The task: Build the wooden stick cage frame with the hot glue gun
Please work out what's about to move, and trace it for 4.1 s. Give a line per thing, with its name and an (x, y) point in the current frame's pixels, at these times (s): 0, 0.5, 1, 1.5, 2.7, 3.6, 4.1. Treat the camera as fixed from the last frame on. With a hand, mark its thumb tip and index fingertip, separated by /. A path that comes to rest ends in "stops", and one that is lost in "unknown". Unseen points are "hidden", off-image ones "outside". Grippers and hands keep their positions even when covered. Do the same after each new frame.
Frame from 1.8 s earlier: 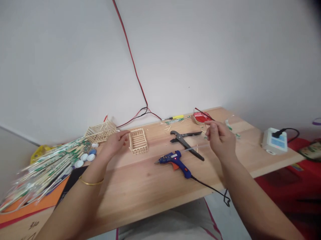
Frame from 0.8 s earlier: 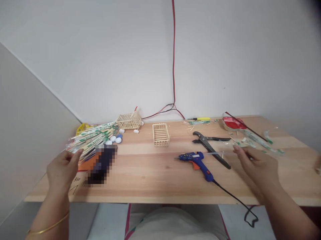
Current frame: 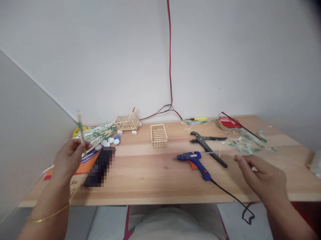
wooden chopstick: (81, 132) (169, 161) (184, 168) (302, 163) (232, 166) (183, 151) (192, 149)
wooden chopstick: (82, 132) (170, 162) (185, 169) (302, 166) (233, 167) (183, 152) (192, 150)
clear and green chopstick wrapper: (81, 128) (169, 162) (181, 170) (183, 148) (201, 126) stops
left hand: (89, 145)/(89, 144) (172, 173)/(178, 173) (172, 175)/(179, 175) (176, 159)/(178, 162) (222, 173)/(221, 183) (176, 162)/(177, 159) (181, 159)/(183, 155)
right hand: (237, 159)/(237, 162) (169, 167)/(169, 172) (200, 165)/(189, 164) outside (250, 161)/(235, 157) (210, 152)/(208, 152) (209, 146)/(211, 149)

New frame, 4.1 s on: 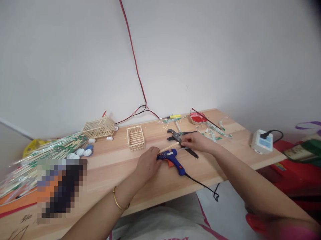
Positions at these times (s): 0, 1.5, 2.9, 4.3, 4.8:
dark metal cutting pliers: (178, 137) (178, 137) (183, 131) (171, 165) (174, 150)
wooden chopstick: (168, 148) (167, 151) (147, 145) (154, 166) (161, 156)
wooden chopstick: (168, 149) (168, 153) (147, 146) (155, 167) (162, 157)
left hand: (158, 160)/(160, 155) (158, 158)/(159, 159) (151, 156)/(155, 153) (155, 174)/(154, 182) (157, 160)/(162, 155)
right hand: (182, 143)/(185, 145) (227, 115)/(229, 120) (189, 140)/(185, 151) (187, 162)/(186, 156) (178, 182)/(164, 153)

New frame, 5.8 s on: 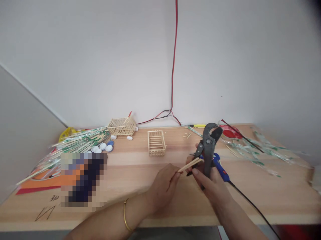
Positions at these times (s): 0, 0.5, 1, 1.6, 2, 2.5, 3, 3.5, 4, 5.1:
dark metal cutting pliers: (208, 145) (204, 149) (229, 145) (226, 147) (223, 145) (189, 151) (177, 148) stops
wooden chopstick: (189, 164) (195, 169) (203, 160) (200, 159) (195, 162) (168, 175) (170, 183) (166, 167) (164, 145) (162, 146)
wooden chopstick: (190, 166) (196, 171) (203, 161) (201, 161) (197, 164) (168, 175) stops
left hand: (180, 175)/(185, 176) (184, 179)/(189, 181) (177, 169)/(180, 175) (171, 164)/(172, 168) (169, 175)/(168, 180) (146, 172)/(145, 178) (146, 173)/(147, 175) (150, 165)/(149, 168) (148, 146)/(152, 146) (147, 148)/(150, 147)
right hand: (194, 169)/(191, 160) (191, 172)/(192, 165) (210, 159)/(215, 147) (208, 158)/(213, 146) (205, 157)/(210, 146) (193, 164)/(194, 150) (179, 158)/(181, 149) (178, 159)/(176, 153) (172, 143)/(169, 145) (171, 145)/(167, 146)

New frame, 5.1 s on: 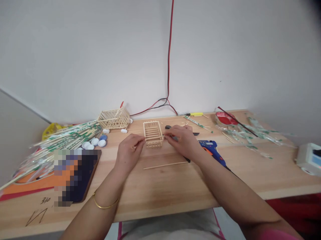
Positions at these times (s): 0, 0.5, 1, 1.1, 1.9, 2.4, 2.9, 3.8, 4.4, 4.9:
dark metal cutting pliers: (174, 136) (174, 136) (174, 136) (174, 136) (174, 136) (174, 136) (174, 136) (199, 135) (197, 156) (186, 168)
wooden chopstick: (160, 137) (159, 137) (159, 137) (159, 137) (159, 138) (167, 151) (175, 139) (184, 138) (171, 139) (192, 151)
left hand: (143, 141)/(146, 140) (143, 141)/(146, 140) (143, 141)/(146, 141) (143, 141)/(146, 141) (148, 143)/(149, 136) (164, 155)/(163, 156) (159, 152)/(161, 154) (169, 156)/(172, 158) (166, 158)/(170, 159) (173, 169)/(175, 172)
right hand: (168, 136)/(164, 137) (168, 137)/(165, 138) (168, 137)/(165, 139) (168, 137)/(165, 139) (169, 136)/(167, 138) (171, 151)/(171, 151) (192, 147)/(195, 142) (221, 165)/(210, 153) (197, 188)/(190, 160) (201, 191)/(193, 163)

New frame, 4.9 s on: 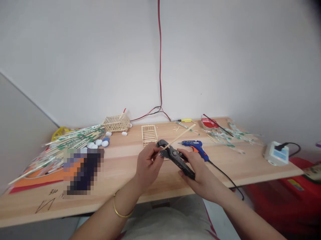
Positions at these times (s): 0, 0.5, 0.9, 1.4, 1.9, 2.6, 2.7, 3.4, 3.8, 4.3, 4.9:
dark metal cutting pliers: (174, 155) (173, 158) (177, 158) (180, 158) (180, 157) (180, 157) (180, 157) (171, 149) (171, 164) stops
wooden chopstick: (176, 139) (176, 143) (176, 140) (176, 147) (176, 146) (170, 153) (170, 153) (165, 154) (164, 150) (161, 140) (165, 150)
short wooden stick piece: hidden hidden hidden hidden hidden (173, 130) (173, 130) (173, 130) (170, 129) (172, 139) (167, 140)
left hand: (163, 152)/(165, 155) (161, 154)/(164, 155) (168, 150)/(167, 157) (173, 153)/(169, 160) (171, 152)/(170, 159) (170, 153)/(170, 160) (170, 153)/(170, 160) (165, 155)/(164, 158) (165, 151)/(165, 156) (164, 140)/(165, 145) (170, 150)/(171, 152)
right hand: (185, 173)/(178, 151) (181, 172)/(175, 156) (183, 170)/(187, 173) (182, 166)/(188, 173) (182, 164)/(192, 174) (181, 164)/(189, 171) (181, 164)/(189, 172) (174, 158)/(180, 145) (173, 130)/(173, 130) (177, 134)/(175, 137) (168, 145)/(167, 140)

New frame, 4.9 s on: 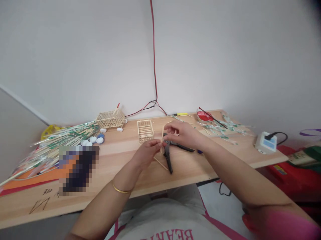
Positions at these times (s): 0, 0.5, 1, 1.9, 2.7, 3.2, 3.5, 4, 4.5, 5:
wooden chopstick: (161, 145) (157, 146) (158, 147) (158, 148) (157, 150) (148, 144) (146, 144) (155, 146) stops
short wooden stick piece: (162, 135) (158, 143) (160, 145) (160, 146) (160, 145) (158, 141) stops
left hand: (165, 144)/(167, 146) (158, 150)/(161, 152) (157, 152)/(160, 155) (156, 153)/(160, 154) (157, 154)/(161, 153) (148, 144)/(151, 143) (148, 142)/(150, 143) (155, 150)/(154, 155) stops
right hand: (164, 139)/(163, 134) (160, 148)/(161, 150) (159, 150)/(160, 151) (159, 151)/(161, 153) (157, 148)/(159, 152) (157, 142)/(158, 145) stops

